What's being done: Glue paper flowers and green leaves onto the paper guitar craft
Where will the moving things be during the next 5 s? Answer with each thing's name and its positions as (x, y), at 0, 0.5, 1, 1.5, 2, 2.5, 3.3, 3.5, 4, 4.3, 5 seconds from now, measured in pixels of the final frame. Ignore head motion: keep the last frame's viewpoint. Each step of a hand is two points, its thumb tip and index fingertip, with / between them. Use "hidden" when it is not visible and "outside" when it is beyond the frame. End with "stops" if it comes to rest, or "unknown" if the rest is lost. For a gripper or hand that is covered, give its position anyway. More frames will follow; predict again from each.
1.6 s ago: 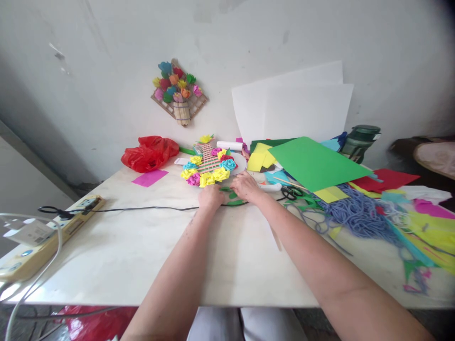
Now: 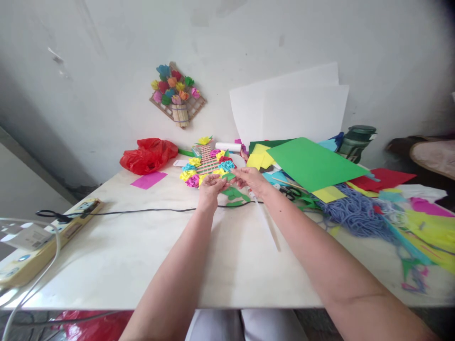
white hot glue gun: (254, 196) (254, 196) (254, 196) (254, 190) (258, 178) (267, 169) (260, 174) stops
green paper leaf: (228, 176) (229, 176) (214, 173) (224, 177) (228, 180) (229, 180) stops
left hand: (227, 178)/(218, 177) (231, 174)/(235, 181) (218, 172)/(219, 178) (228, 178)/(227, 184) (231, 184)/(227, 188) stops
right hand: (231, 169)/(232, 176) (233, 174)/(231, 179) (238, 174)/(235, 176) (263, 193)/(259, 184) (263, 180)/(263, 176) (263, 181)/(259, 176) (253, 187)/(257, 185) stops

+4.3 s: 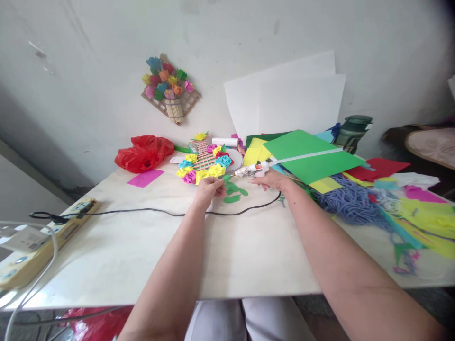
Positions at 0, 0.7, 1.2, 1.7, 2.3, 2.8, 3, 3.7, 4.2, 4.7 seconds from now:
white hot glue gun: (255, 170) (256, 169) (256, 169) (255, 170) (255, 169) (256, 170) (252, 175) (248, 180) (249, 185) (249, 185)
green paper leaf: (227, 178) (227, 178) (227, 177) (226, 176) (228, 177) (219, 169) (218, 168) (222, 168) stops
left hand: (227, 179)/(222, 185) (228, 179)/(222, 185) (227, 179)/(222, 185) (226, 179)/(221, 184) (228, 179)/(223, 184) (220, 172)/(217, 180) (218, 171)/(216, 179) (222, 172)/(220, 178) (223, 173)/(224, 177) (226, 172)/(228, 173)
right hand: (249, 182)/(254, 181) (250, 182)/(255, 179) (249, 182)/(253, 179) (250, 182)/(254, 181) (249, 181)/(250, 179) (254, 180)/(256, 174) (257, 181)/(257, 173) (243, 174)/(242, 165) (225, 173)/(224, 175) (228, 172)/(227, 171)

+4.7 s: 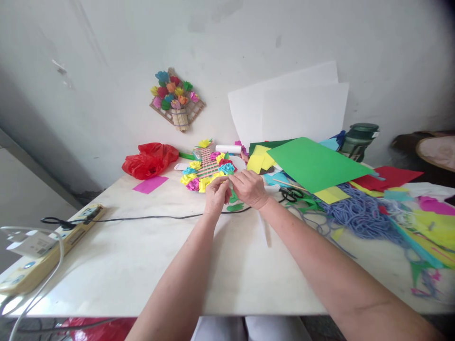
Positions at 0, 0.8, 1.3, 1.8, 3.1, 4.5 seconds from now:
green paper leaf: (227, 178) (238, 155) (238, 160) (233, 166) (226, 174) (225, 175)
left hand: (229, 181)/(231, 181) (230, 177)/(224, 170) stops
right hand: (231, 181)/(230, 179) (243, 154)/(241, 155) (242, 159)/(240, 161) (238, 165)/(235, 166) (229, 172)/(228, 174) (231, 174)/(229, 176)

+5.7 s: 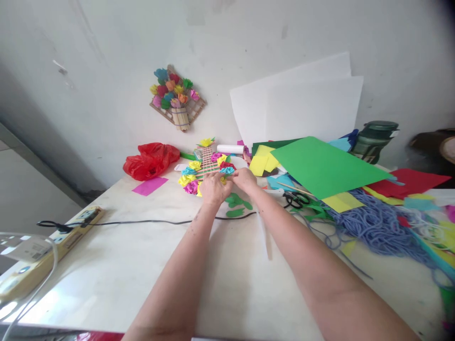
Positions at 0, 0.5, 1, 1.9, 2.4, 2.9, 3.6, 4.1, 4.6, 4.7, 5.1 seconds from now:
paper guitar craft with flowers: (208, 168) (207, 170) (207, 170) (212, 170) (214, 170) (215, 171) (209, 159) stops
right hand: (228, 178)/(230, 180) (240, 171)/(239, 171) (240, 179)/(237, 175) (249, 174)/(247, 171) (251, 173)/(248, 168) (252, 174)/(248, 170) (254, 167)/(250, 161) (249, 163)/(247, 163) stops

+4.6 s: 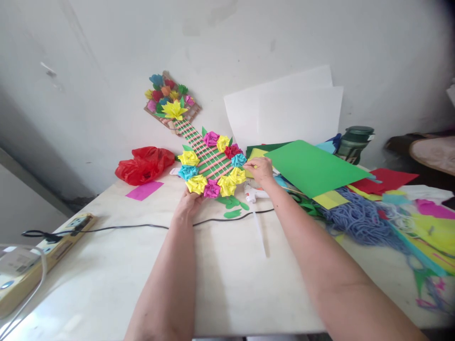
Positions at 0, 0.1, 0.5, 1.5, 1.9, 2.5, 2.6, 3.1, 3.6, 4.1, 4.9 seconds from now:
paper guitar craft with flowers: (208, 162) (209, 162) (208, 163) (203, 171) (204, 172) (204, 172) (204, 172) (205, 169) (202, 171) stops
left hand: (203, 191)/(196, 176) (203, 191)/(196, 176) (203, 191)/(194, 176) (201, 191)/(195, 179) (201, 191)/(197, 180) (201, 190)/(200, 181) (201, 190)/(200, 182) (204, 190)/(200, 180) (206, 190)/(200, 180) (209, 194)/(208, 189) (222, 189)/(221, 189)
right hand: (245, 165)/(243, 168) (246, 165)/(243, 168) (245, 166)/(243, 168) (249, 170)/(251, 171) (247, 172)/(249, 173) (242, 175)/(244, 177) (242, 177)/(243, 178) (237, 190)/(236, 190) (240, 198)/(238, 199) (238, 197)/(237, 198) (231, 199)/(230, 198)

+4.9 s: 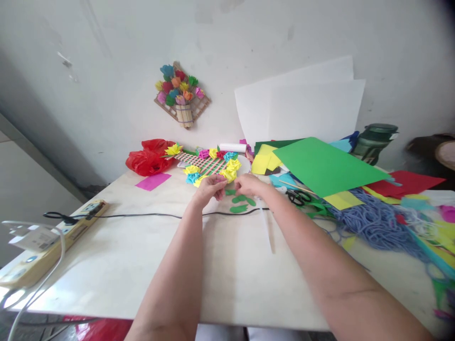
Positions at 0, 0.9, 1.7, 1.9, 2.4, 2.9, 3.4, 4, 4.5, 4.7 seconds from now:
white hot glue gun: (259, 200) (259, 200) (257, 188) (258, 179) (258, 155) (255, 156) (254, 159) (252, 161) (249, 162) (249, 163)
green paper leaf: (230, 187) (226, 179) (222, 175) stops
left hand: (230, 183)/(228, 183) (222, 176)/(219, 181) (217, 175)/(218, 178) (216, 174)/(215, 177) (221, 178)/(221, 175) (220, 176)/(219, 171) (220, 175)/(218, 177) stops
right hand: (238, 194)/(236, 192) (256, 179)/(253, 177) (268, 194)/(263, 187) (268, 185)/(264, 179) (255, 166)/(258, 171) (250, 169)/(255, 171) (246, 172)/(254, 172) (245, 172)/(253, 176) (243, 174)/(249, 174) (242, 175)/(248, 174)

